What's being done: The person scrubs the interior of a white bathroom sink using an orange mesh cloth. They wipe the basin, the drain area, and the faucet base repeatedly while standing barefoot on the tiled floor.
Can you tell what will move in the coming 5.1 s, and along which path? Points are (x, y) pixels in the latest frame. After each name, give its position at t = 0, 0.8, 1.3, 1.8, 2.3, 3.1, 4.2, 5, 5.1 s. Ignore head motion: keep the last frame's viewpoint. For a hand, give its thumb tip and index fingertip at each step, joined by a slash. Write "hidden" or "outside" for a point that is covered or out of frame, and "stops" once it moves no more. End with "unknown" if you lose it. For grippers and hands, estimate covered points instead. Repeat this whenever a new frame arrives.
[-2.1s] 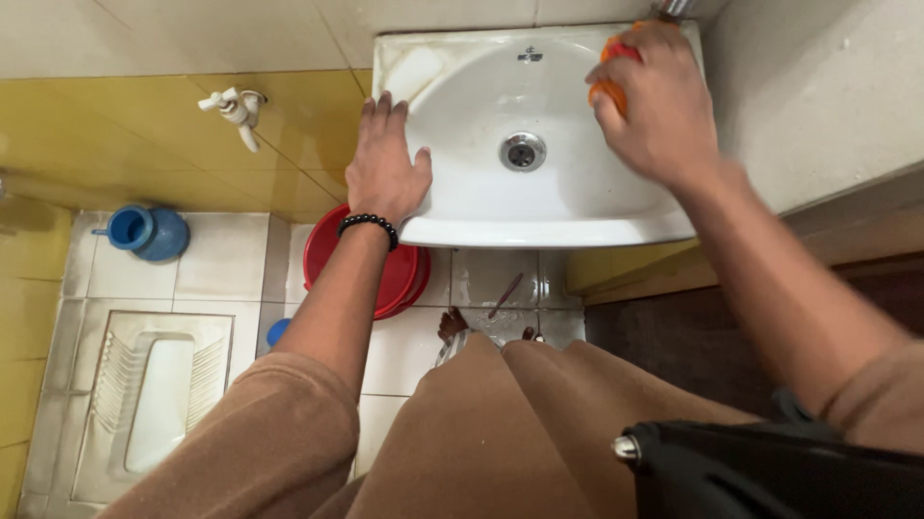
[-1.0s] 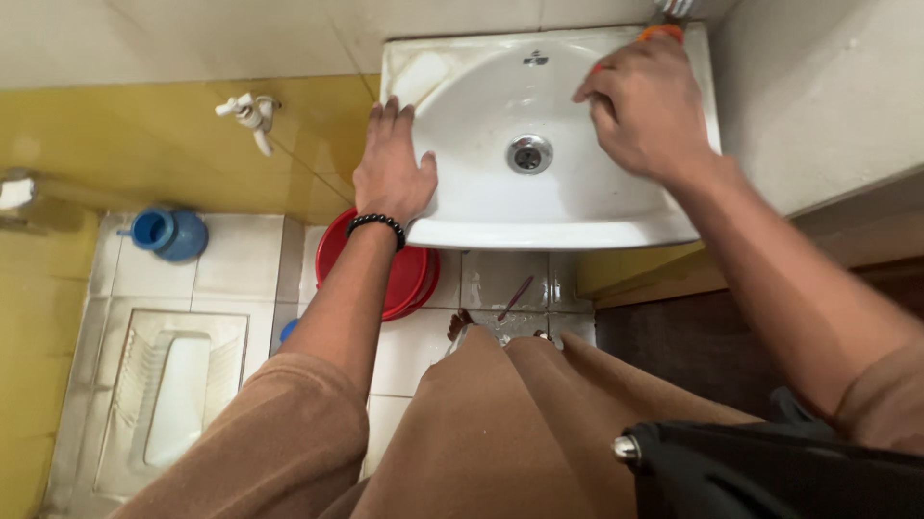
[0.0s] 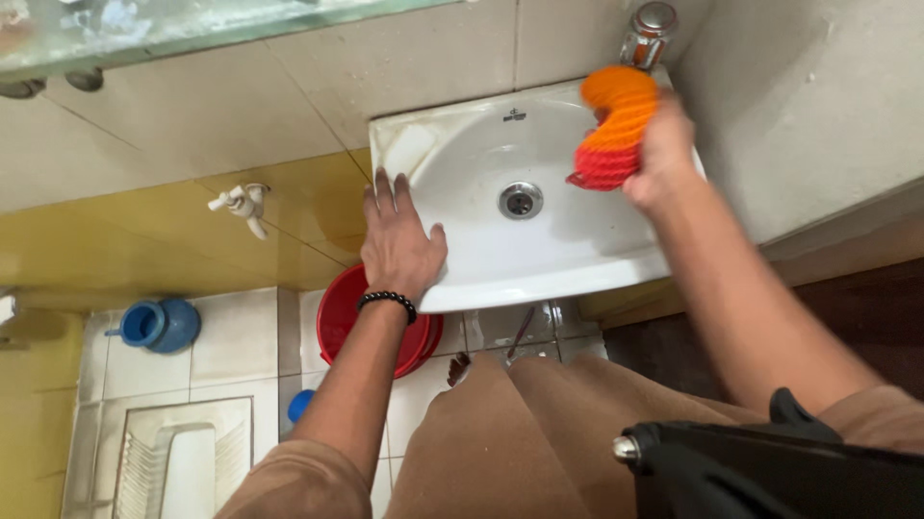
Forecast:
orange and red mesh cloth: (618, 127) (637, 144) (631, 151) (618, 141) (607, 153) (641, 131) (604, 161) (619, 151) (618, 142)
left hand: (437, 230)/(396, 175) (428, 227)/(382, 179) (427, 229)/(387, 184) (423, 227)/(386, 184) (426, 223)/(388, 182) (432, 216)/(367, 163) (419, 216)/(378, 203) stops
right hand: (642, 82)/(625, 93) (643, 108)/(606, 120) (657, 96)/(602, 115) (626, 88)/(615, 107) (601, 121)/(600, 126) (647, 76)/(625, 97) (606, 116)/(603, 124) (617, 101)/(602, 125) (616, 87)/(604, 107)

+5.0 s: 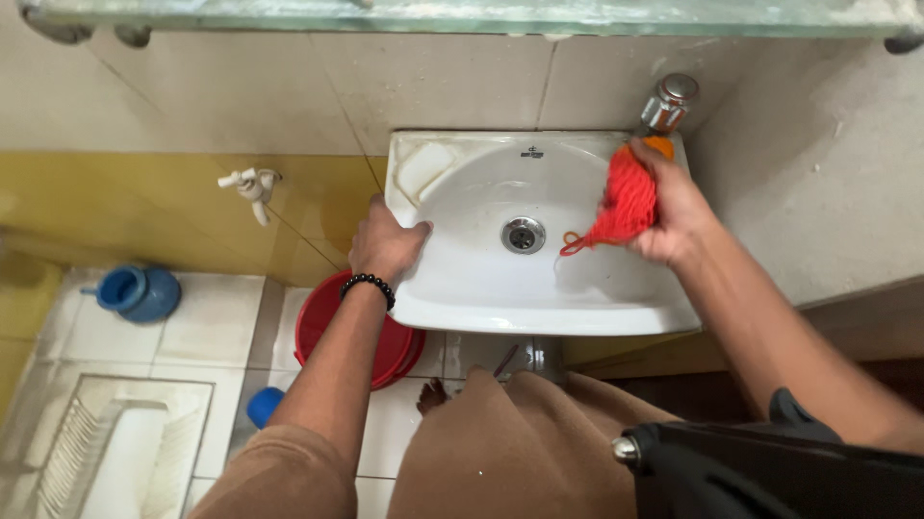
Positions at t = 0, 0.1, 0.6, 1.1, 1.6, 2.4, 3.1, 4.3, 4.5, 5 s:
orange and red mesh cloth: (631, 193) (631, 185) (634, 182) (632, 180) (631, 189) (635, 201) (529, 266) (519, 278) (579, 284) (598, 293)
right hand: (635, 146)/(618, 167) (635, 134)/(622, 151) (631, 138)/(627, 150) (622, 142)/(613, 155) (622, 160)/(612, 175) (626, 176)/(614, 194) (518, 306)/(526, 301) (511, 298)/(518, 299) (563, 298)/(583, 300) (567, 291)/(573, 300)

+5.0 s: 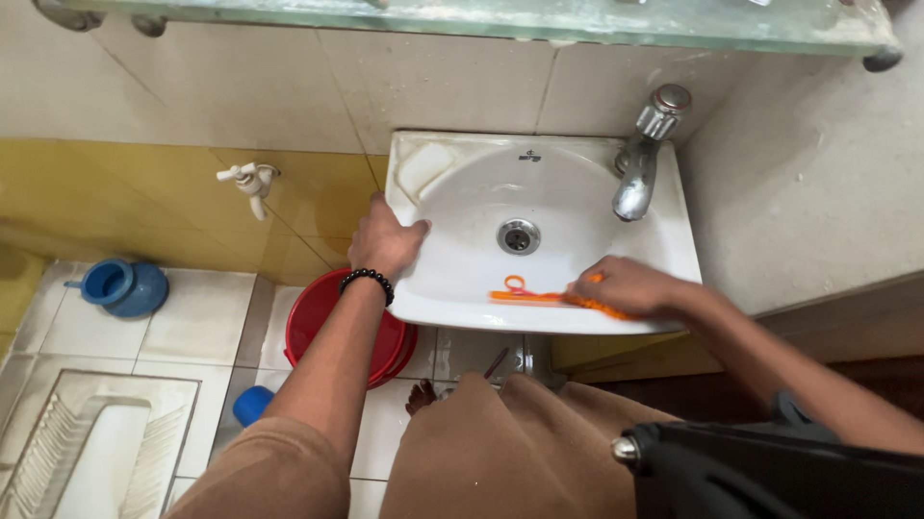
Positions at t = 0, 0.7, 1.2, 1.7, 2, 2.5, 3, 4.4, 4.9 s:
orange and red mesh cloth: (595, 297) (579, 281) (618, 203) (620, 215) (633, 297) (545, 320) (580, 325) (597, 330) (558, 323)
left hand: (428, 227)/(386, 205) (426, 226)/(384, 208) (429, 219)/(389, 202) (432, 219)/(391, 202) (426, 224)/(389, 207) (427, 223)/(387, 205) (430, 223)/(390, 204) (421, 225)/(384, 209) (567, 278)/(536, 217)
right hand: (564, 294)/(570, 304) (556, 257)/(550, 259) (680, 171)/(606, 173) (638, 184)/(605, 194) (625, 279)/(618, 272) (520, 304)/(523, 298) (528, 299)/(538, 306) (550, 296)/(572, 296) (519, 284)/(516, 295)

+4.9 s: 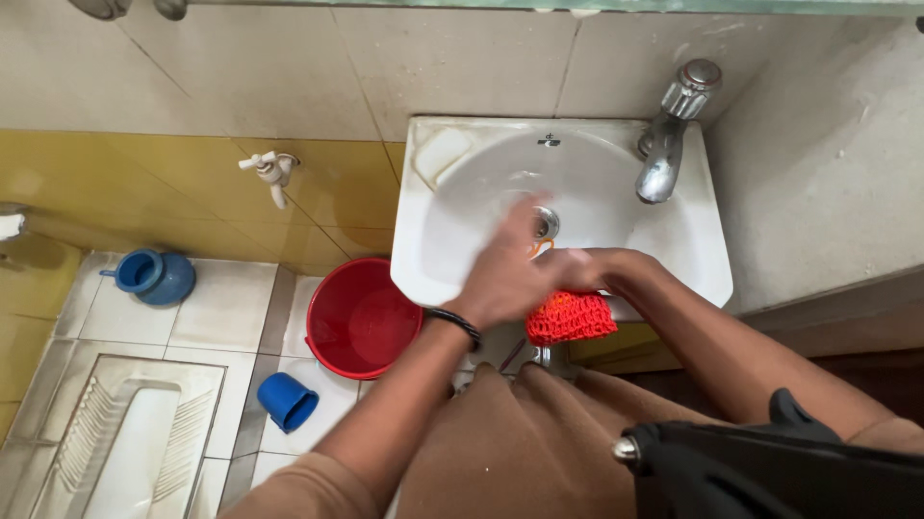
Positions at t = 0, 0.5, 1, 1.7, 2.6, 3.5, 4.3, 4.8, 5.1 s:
orange and red mesh cloth: (569, 313) (569, 311) (577, 320) (534, 297) (543, 300) (445, 255) (388, 183) (421, 141) (430, 146)
left hand: (580, 268)/(548, 204) (603, 307)/(561, 293) (619, 295)/(574, 312) (542, 285)/(523, 295) (578, 281)/(552, 307) (467, 278)/(417, 233) (413, 194)/(399, 213) (448, 157)/(407, 133) (464, 164)/(424, 136)
right hand: (529, 273)/(526, 284) (593, 225)/(587, 229) (580, 224)/(572, 235) (582, 223)/(573, 235) (583, 219)/(575, 232) (588, 219)/(580, 234) (599, 215)/(593, 229) (587, 226)/(584, 242) (575, 228)/(576, 246)

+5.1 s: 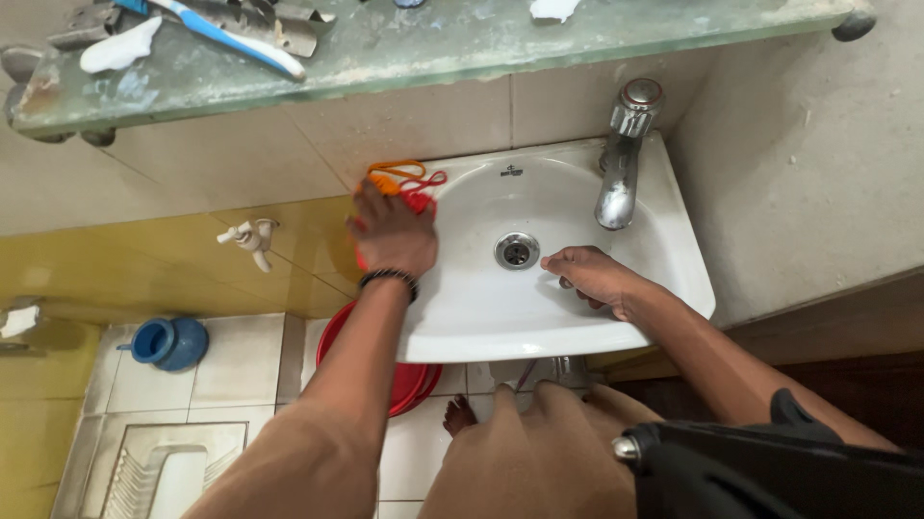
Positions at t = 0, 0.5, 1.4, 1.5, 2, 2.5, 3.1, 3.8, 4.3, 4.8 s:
orange and red mesh cloth: (396, 199) (368, 199) (377, 186) (377, 200) (384, 191) (382, 193) (390, 186) (390, 191) (382, 195) (373, 192)
left hand: (429, 211)/(390, 189) (377, 207)/(365, 230) (421, 211)/(384, 175) (393, 209)/(349, 191) (419, 216)/(388, 176) (444, 218)/(416, 176) (406, 204)/(362, 172) (406, 207)/(365, 178) (425, 215)/(398, 174) (434, 207)/(411, 168)

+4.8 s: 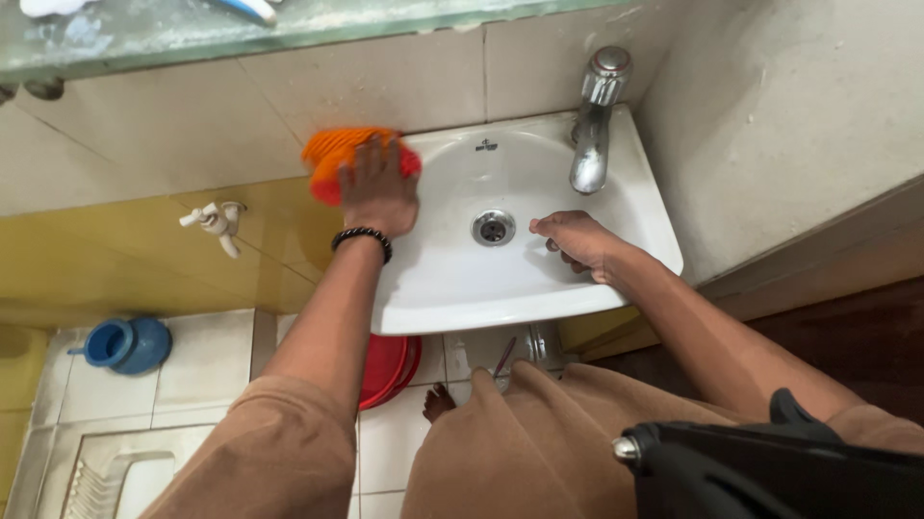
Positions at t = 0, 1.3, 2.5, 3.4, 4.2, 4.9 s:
orange and red mesh cloth: (351, 159) (330, 169) (445, 202) (438, 235) (357, 219) (491, 306)
left hand: (414, 174)/(389, 134) (401, 172)/(365, 136) (503, 228)/(502, 214) (341, 167)/(351, 164) (248, 168)/(273, 164) (410, 244)/(390, 202)
right hand: (533, 224)/(537, 236) (541, 219)/(542, 231) (484, 203)/(469, 213) (444, 222)/(431, 232) (353, 204)/(353, 213) (481, 304)/(525, 313)

